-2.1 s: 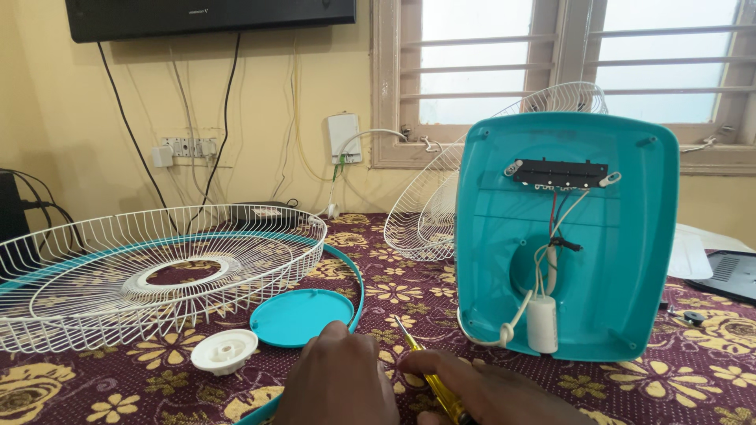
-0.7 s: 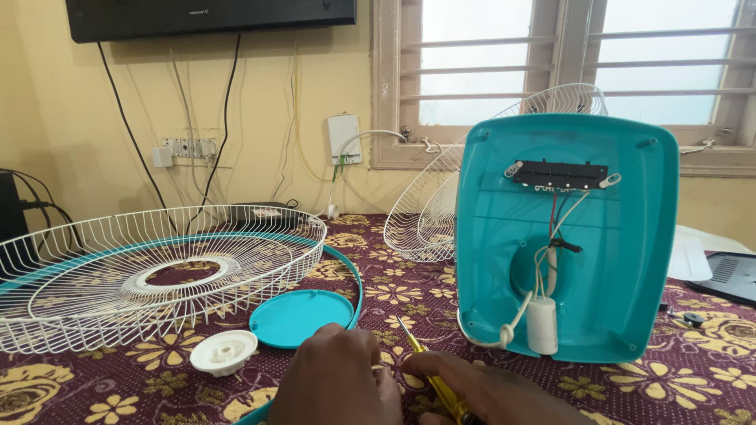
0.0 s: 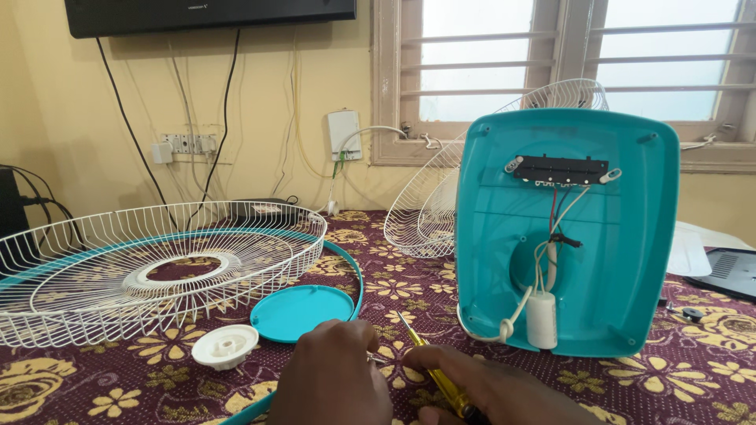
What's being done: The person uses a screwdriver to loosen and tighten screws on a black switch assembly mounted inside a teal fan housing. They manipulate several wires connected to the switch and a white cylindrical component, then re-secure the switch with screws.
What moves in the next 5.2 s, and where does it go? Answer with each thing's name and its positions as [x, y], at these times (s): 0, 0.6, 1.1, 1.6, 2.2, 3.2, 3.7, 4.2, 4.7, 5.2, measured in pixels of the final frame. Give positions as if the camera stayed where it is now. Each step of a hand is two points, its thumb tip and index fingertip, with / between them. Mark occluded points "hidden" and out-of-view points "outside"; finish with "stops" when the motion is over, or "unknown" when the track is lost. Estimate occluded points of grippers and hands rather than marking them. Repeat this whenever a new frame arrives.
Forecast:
yellow-handled screwdriver: [439, 377] [440, 376] [442, 377] [520, 340] [672, 298] [625, 217] [581, 181] [579, 175] [570, 166] [567, 164]
left hand: [369, 366]/[374, 342] [373, 371]/[369, 347] [381, 367]/[369, 343] [423, 288]/[408, 267] [522, 185]/[486, 165] [464, 172]/[494, 169] [448, 173]/[501, 165] stops
right hand: [421, 413]/[409, 361] [421, 410]/[411, 362] [427, 411]/[413, 368] [511, 354]/[495, 341] [701, 299]/[656, 291] [640, 215]/[612, 204] [580, 173]/[564, 176] [567, 172]/[557, 170] [554, 156]/[556, 161] [543, 159]/[548, 157]

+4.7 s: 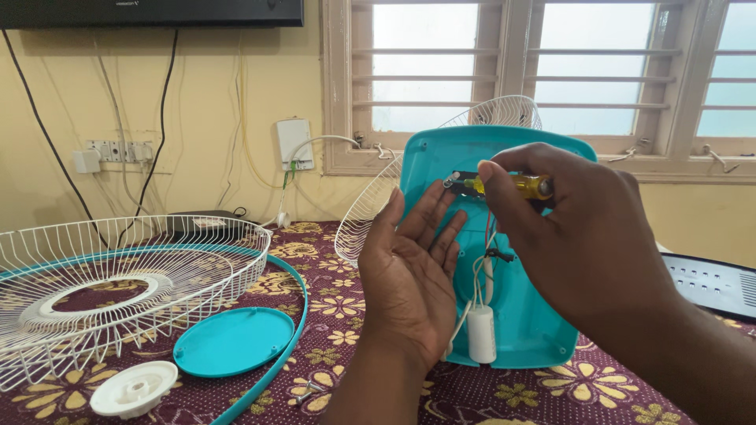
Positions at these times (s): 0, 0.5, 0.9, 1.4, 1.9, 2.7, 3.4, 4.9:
right hand: [490, 176]/[494, 179] [481, 178]/[487, 175] [475, 183]/[479, 170] [478, 190]/[479, 186] [483, 168]/[492, 178] [495, 187]/[499, 186] [487, 197]/[486, 178] [492, 175]/[500, 167]

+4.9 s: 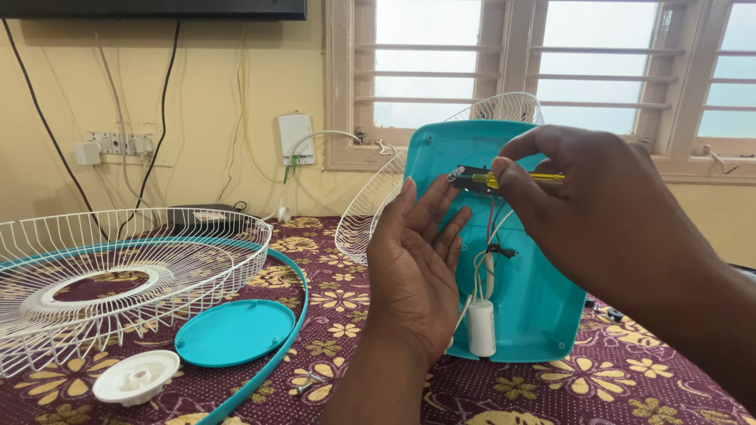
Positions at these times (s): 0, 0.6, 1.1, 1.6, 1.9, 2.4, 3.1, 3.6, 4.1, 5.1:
right hand: [497, 167]/[505, 160] [503, 181]/[512, 176] [503, 191]/[509, 174] [493, 193]/[497, 171] [486, 207]/[479, 186] [497, 187]/[517, 168] [488, 205]/[492, 185] [497, 174]/[503, 155] [491, 183]/[501, 171] [482, 194]/[488, 171]

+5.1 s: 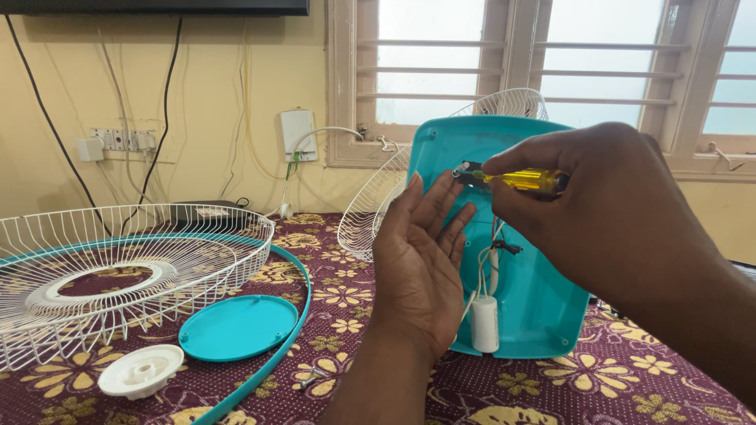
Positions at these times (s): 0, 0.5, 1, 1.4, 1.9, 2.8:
right hand: [485, 190]/[491, 168] [496, 187]/[499, 173] [497, 186]/[506, 171] [499, 195]/[505, 175] [495, 194]/[494, 170] [497, 186]/[489, 158]

